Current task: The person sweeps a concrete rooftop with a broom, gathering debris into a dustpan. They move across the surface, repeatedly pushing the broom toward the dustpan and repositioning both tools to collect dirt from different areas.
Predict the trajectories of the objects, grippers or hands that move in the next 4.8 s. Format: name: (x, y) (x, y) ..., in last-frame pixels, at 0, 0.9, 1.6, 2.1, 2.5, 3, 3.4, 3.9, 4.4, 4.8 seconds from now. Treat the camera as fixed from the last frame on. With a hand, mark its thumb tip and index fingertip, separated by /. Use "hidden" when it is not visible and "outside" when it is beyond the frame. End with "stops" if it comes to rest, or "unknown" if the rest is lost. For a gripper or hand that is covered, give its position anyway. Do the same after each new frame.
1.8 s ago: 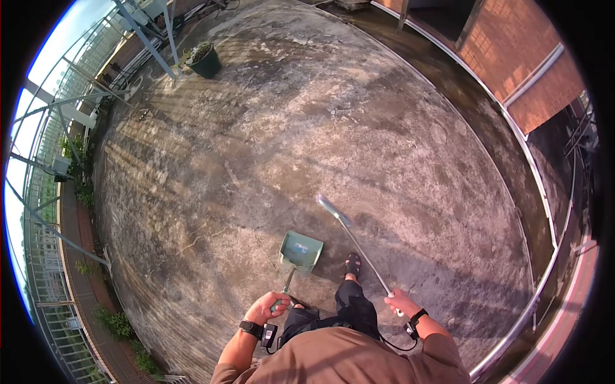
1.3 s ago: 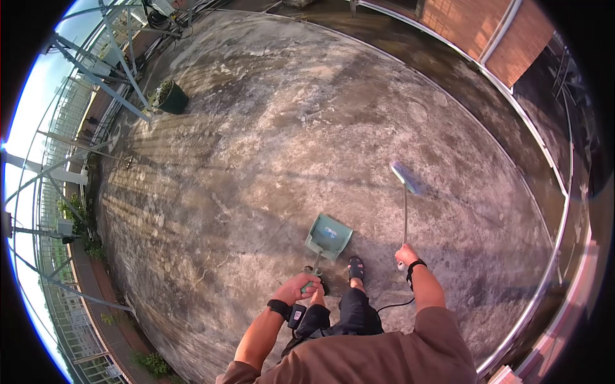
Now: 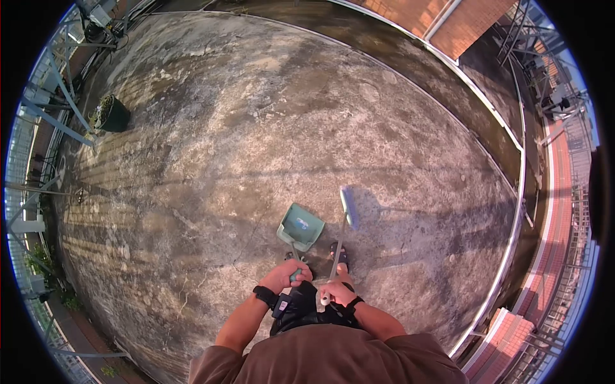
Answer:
green long-handled dustpan: (300, 228) (321, 183) (290, 193) (274, 211) (265, 218) (274, 194) (267, 114) (277, 87) (262, 92) (260, 56)
broom with purple bristles: (340, 240) (360, 102) (336, 201) (296, 147) (318, 193) (309, 155) (294, 65) (318, 113) (306, 94) (295, 38)
left hand: (306, 267)/(304, 270) (318, 235)/(323, 237) (314, 227)/(313, 230) (305, 232)/(303, 236) (300, 232)/(300, 235) (283, 218)/(281, 223) (289, 153)/(289, 155) (286, 110)/(284, 111) (272, 104)/(269, 107) (268, 75)/(266, 76)
right hand: (324, 287)/(325, 288) (369, 138)/(372, 137) (389, 232)/(390, 229) (336, 175)/(339, 169) (374, 222)/(373, 216) (365, 182)/(368, 175) (323, 84)/(325, 84) (365, 135)/(365, 135) (352, 114)/(354, 112) (321, 51)/(324, 50)

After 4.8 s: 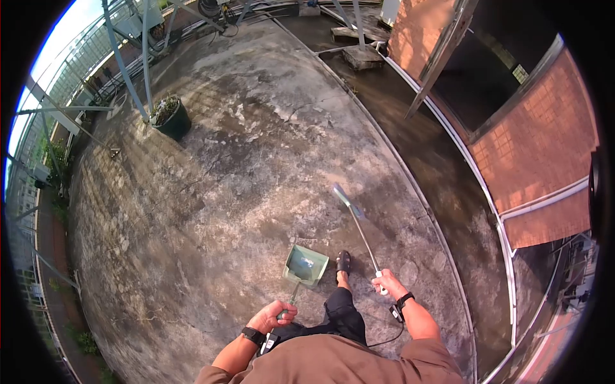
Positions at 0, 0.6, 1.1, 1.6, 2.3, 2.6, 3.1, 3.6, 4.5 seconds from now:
green long-handled dustpan: (305, 267) (333, 205) (316, 221) (266, 250) (237, 289) (222, 286) (215, 281) (211, 307) (205, 323)
broom with purple bristles: (364, 238) (372, 197) (357, 236) (307, 190) (286, 262) (240, 217) (265, 243) (255, 266) (221, 264)
left hand: (293, 308)/(290, 309) (326, 246)/(330, 248) (329, 246)/(325, 251) (294, 278)/(292, 282) (263, 300)/(261, 304) (255, 310)/(254, 314) (241, 299)/(241, 301) (248, 342)/(251, 341) (265, 359)/(269, 363)
right hand: (374, 280)/(378, 279) (383, 242)/(384, 237) (400, 271)/(402, 266) (335, 224)/(335, 220) (337, 276)/(339, 270) (279, 229)/(281, 224) (317, 245)/(316, 239) (310, 267)/(309, 261) (257, 266)/(258, 262)

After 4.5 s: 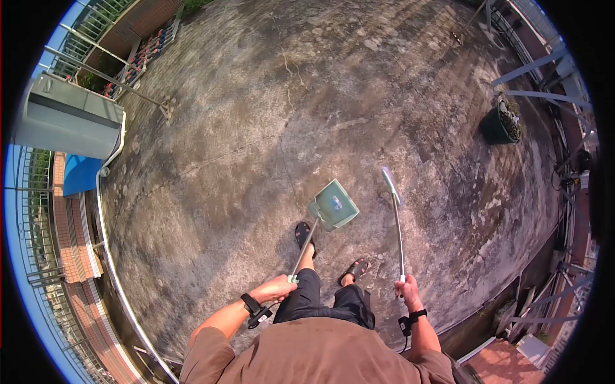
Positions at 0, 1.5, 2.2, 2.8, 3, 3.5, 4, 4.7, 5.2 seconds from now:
green long-handled dustpan: (333, 206) (350, 147) (316, 129) (291, 121) (295, 109) (295, 110) (298, 118) (416, 123) (439, 129)
broom with purple bristles: (400, 234) (404, 113) (364, 166) (350, 110) (349, 76) (343, 142) (346, 157) (465, 183) (413, 180)
left hand: (294, 287)/(290, 291) (328, 181)/(334, 187) (310, 150)/(309, 155) (288, 140)/(286, 145) (290, 137)/(295, 142) (279, 131)/(286, 137) (280, 143)/(282, 148) (383, 126)/(382, 133) (420, 127)/(417, 129)
right hand: (397, 282)/(400, 282) (408, 150)/(411, 154) (375, 222)/(379, 230) (369, 152)/(374, 155) (359, 104)/(364, 112) (374, 194)/(377, 195) (358, 221)/(361, 223) (443, 203)/(443, 207) (398, 233)/(397, 236)

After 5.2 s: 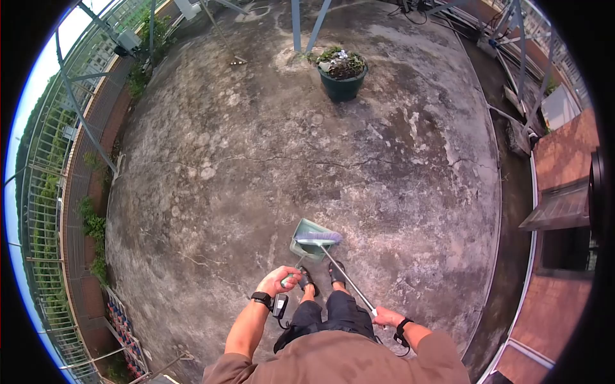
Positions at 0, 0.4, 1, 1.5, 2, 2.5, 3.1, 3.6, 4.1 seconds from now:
green long-handled dustpan: (309, 243) (299, 240) (307, 230) (355, 223) (436, 192) (432, 185) (482, 182) (505, 179) (497, 166)
broom with purple bristles: (344, 274) (373, 256) (341, 273) (409, 241) (453, 225) (429, 232) (501, 217) (490, 228) (501, 199)
left hand: (298, 272)/(299, 275) (292, 273)/(287, 274) (306, 260)/(303, 260) (336, 253)/(332, 254) (417, 219)/(417, 221) (422, 203)/(420, 203) (468, 198)/(467, 194) (498, 189)/(498, 188) (490, 176)/(490, 174)
right hand: (374, 320)/(377, 319) (380, 306)/(385, 306) (338, 325)/(342, 324) (409, 290)/(413, 290) (433, 261)/(433, 263) (432, 292)/(433, 294) (492, 248)/(493, 251) (479, 260)/(479, 262) (509, 241)/(509, 245)

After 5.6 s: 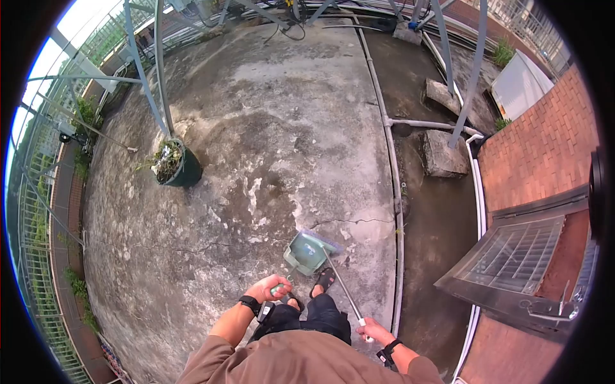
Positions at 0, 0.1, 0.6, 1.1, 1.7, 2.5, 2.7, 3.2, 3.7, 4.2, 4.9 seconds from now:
green long-handled dustpan: (305, 254) (299, 254) (257, 253) (212, 273) (169, 271) (164, 278) (159, 285) (155, 302) (152, 307) (132, 285) (125, 298)
broom with purple bristles: (342, 283) (344, 265) (319, 215) (265, 278) (192, 223) (195, 252) (175, 247) (184, 260) (161, 273) (134, 240) (138, 272)
left hand: (289, 282)/(285, 285) (284, 283)/(285, 287) (267, 278)/(262, 282) (229, 287)/(226, 289) (185, 289)/(184, 292) (176, 286)/(176, 290) (173, 294)/(173, 298) (166, 305)/(167, 308) (159, 309)/(161, 311) (140, 299)/(142, 297) (131, 306)/(132, 310)
right hand: (358, 329)/(361, 329) (360, 313)/(364, 314) (328, 259)/(329, 260) (302, 317)/(305, 318) (216, 235)/(219, 233) (218, 249)/(221, 245) (193, 250)/(195, 246) (212, 270)/(212, 267) (174, 271)/(175, 267) (148, 243)/(150, 240) (141, 260)/(143, 258)

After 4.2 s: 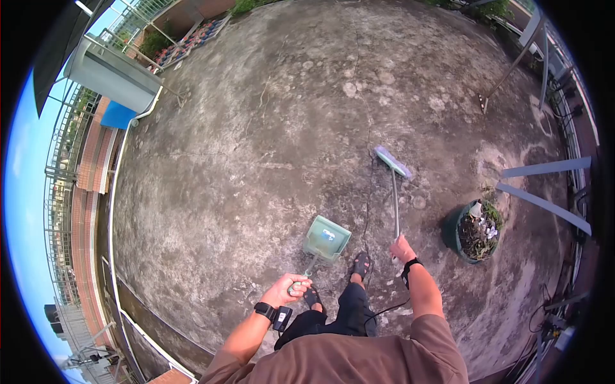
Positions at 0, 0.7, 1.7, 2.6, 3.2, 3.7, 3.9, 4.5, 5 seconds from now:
green long-handled dustpan: (326, 241) (297, 221) (252, 176) (340, 103) (333, 94) (341, 91) (339, 91) (387, 87) (441, 106)
broom with purple bristles: (396, 201) (348, 237) (303, 215) (409, 139) (383, 146) (385, 163) (350, 146) (449, 142) (449, 158)
left hand: (305, 278)/(309, 282) (285, 243)/(278, 248) (251, 199)/(245, 202) (324, 122)/(325, 126) (319, 110)/(312, 109) (327, 110)/(323, 108) (331, 107)/(326, 106) (362, 99)/(359, 99) (418, 109)/(417, 114)
right hand: (391, 250)/(395, 247) (371, 288)/(373, 286) (327, 267)/(330, 266) (394, 183)/(396, 183) (384, 193)/(387, 195) (350, 193)/(350, 197) (329, 185)/(333, 187) (436, 171)/(438, 174) (425, 193)/(424, 199)

